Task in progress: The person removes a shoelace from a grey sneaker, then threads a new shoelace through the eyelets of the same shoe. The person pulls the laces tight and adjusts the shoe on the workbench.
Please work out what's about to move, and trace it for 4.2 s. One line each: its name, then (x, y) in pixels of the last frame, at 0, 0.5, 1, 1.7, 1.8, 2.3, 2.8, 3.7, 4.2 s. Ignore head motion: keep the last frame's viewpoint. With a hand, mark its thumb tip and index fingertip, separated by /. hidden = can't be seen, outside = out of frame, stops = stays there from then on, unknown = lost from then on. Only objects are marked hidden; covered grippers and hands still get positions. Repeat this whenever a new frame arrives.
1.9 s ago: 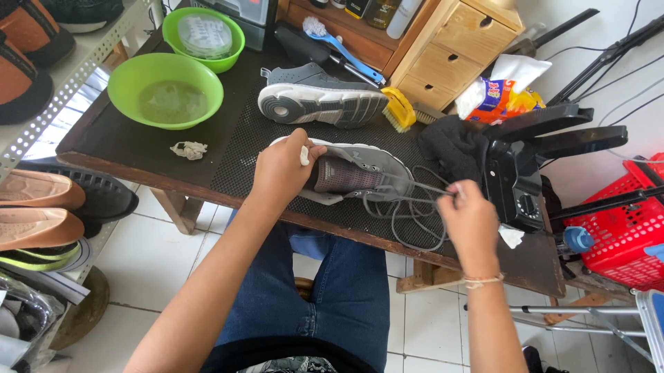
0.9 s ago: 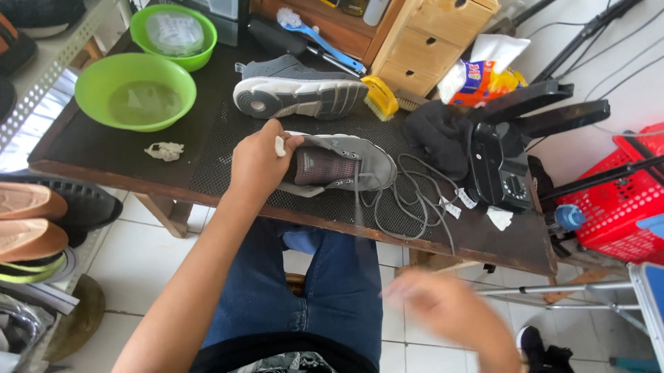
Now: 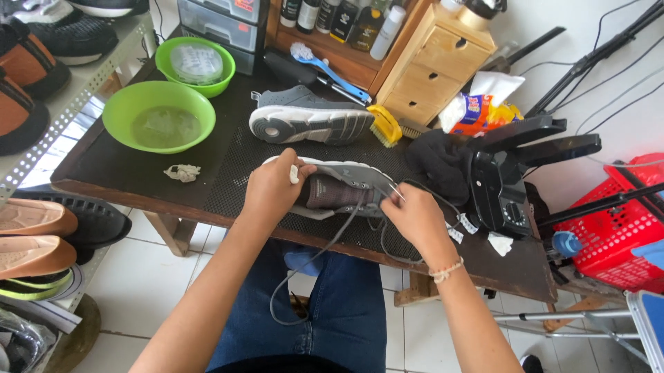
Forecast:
grey shoelace: (348, 220) (461, 208) (425, 229) (361, 209) (365, 210) (449, 229) (462, 232) (411, 216) (423, 239)
white cotton swab: (396, 191) (526, 216) (466, 210) (393, 202) (392, 206) (476, 228) (476, 231) (412, 220) (372, 213)
right hand: (387, 206)/(393, 209) (510, 223)/(505, 232) (525, 261)/(523, 264) (392, 212)/(397, 207) (394, 214)/(398, 216) (474, 234)/(486, 248) (483, 242)/(470, 243) (413, 195)/(411, 191) (374, 218)/(374, 215)

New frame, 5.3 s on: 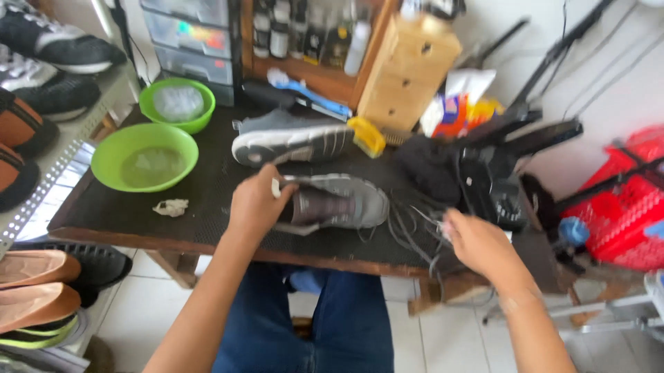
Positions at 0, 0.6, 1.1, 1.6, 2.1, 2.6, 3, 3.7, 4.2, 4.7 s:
grey sneaker with purple tongue: (324, 203) (285, 197) stops
grey shoelace: (431, 247) (420, 235) (413, 232) (449, 236) (414, 201) (434, 243) (267, 234) (257, 233) (271, 305) (342, 304)
grey shoelace: (413, 210) (413, 210) (413, 210) (413, 210) (413, 210) (413, 210) (413, 210) (411, 208) (488, 191) (514, 273)
small white tissue wad: (276, 188) (229, 171) (293, 192) (361, 215) (371, 211) stops
white cotton swab: (434, 221) (435, 235) (418, 235) (478, 219) (463, 216) hidden hidden (371, 195) stops
left hand: (288, 190)/(276, 185) (245, 177)/(229, 176) (279, 194)/(285, 207) (362, 227)/(356, 207) (419, 266)/(410, 239) (289, 242)/(272, 256) (235, 200)/(253, 218) (250, 234)/(260, 207) (408, 270)/(393, 218) (372, 179)/(362, 180)
right hand: (450, 233)/(451, 230) (431, 245)/(428, 238) (415, 241)/(415, 240) (454, 217)/(450, 212) (430, 208)/(424, 202) (605, 244)/(601, 241) (389, 278)/(377, 280) (394, 230)/(404, 226) (473, 185)/(467, 180) (615, 315)/(601, 279)

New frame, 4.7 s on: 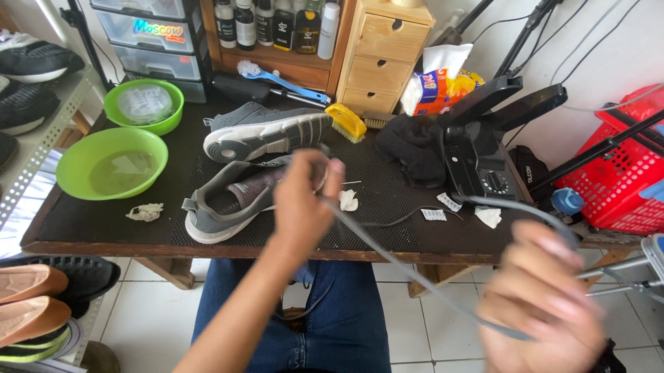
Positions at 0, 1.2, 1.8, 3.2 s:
grey shoelace: (314, 298) (291, 240) (244, 201) (300, 271)
grey shoelace: (410, 271) (266, 233) (240, 180) hidden
left hand: (338, 166)/(328, 168) (321, 129)/(257, 68) (185, 199)/(50, 207) (284, 273)/(278, 297)
right hand: (574, 295)/(566, 256) (302, 295)/(290, 239) outside/(223, 297) (344, 239)/(339, 277)

